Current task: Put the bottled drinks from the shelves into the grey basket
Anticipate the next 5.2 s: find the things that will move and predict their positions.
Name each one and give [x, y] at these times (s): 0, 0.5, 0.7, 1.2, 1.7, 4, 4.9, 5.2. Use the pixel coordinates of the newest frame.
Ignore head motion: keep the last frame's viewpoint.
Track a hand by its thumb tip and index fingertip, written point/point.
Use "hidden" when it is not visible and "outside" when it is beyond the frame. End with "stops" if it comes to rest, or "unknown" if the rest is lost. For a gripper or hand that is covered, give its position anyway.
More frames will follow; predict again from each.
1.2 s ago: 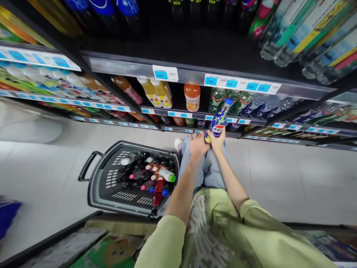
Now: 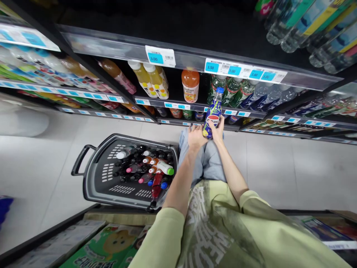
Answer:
blue lime Pepsi bottle with blue cap: [214, 115] [213, 115] [214, 114] [216, 116] hidden [222, 120] stops
right hand: [209, 121]/[216, 115] [221, 118]/[216, 116] [220, 117]/[216, 116] [217, 120]/[217, 115] unknown

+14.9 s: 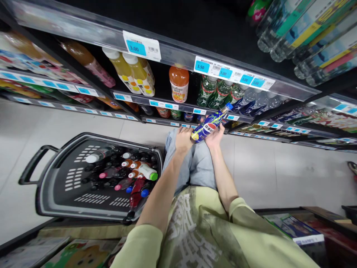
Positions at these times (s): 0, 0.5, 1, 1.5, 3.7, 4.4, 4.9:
blue lime Pepsi bottle with blue cap: [210, 124] [209, 124] [210, 125] [210, 127] [174, 173] [172, 174] [102, 203]
left hand: [193, 137]/[195, 133] [193, 137]/[195, 133] [194, 137]/[195, 133] [194, 137]/[195, 135] [162, 165]/[160, 171] [143, 181]/[141, 191] [70, 206]/[73, 216]

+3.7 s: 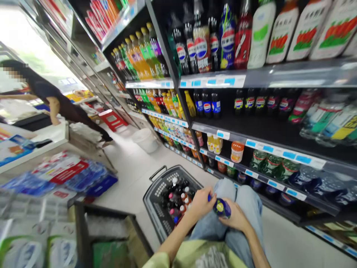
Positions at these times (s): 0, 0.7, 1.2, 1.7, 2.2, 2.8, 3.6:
blue lime Pepsi bottle with blue cap: [220, 207] [217, 209] [178, 201] [167, 214] [169, 217] [172, 215] [185, 209]
left hand: [214, 194]/[212, 198] [201, 197]/[197, 204] [171, 191]/[169, 198] [163, 211]/[163, 208] [165, 213]/[160, 217] [172, 210]/[167, 214] [186, 215]/[179, 218]

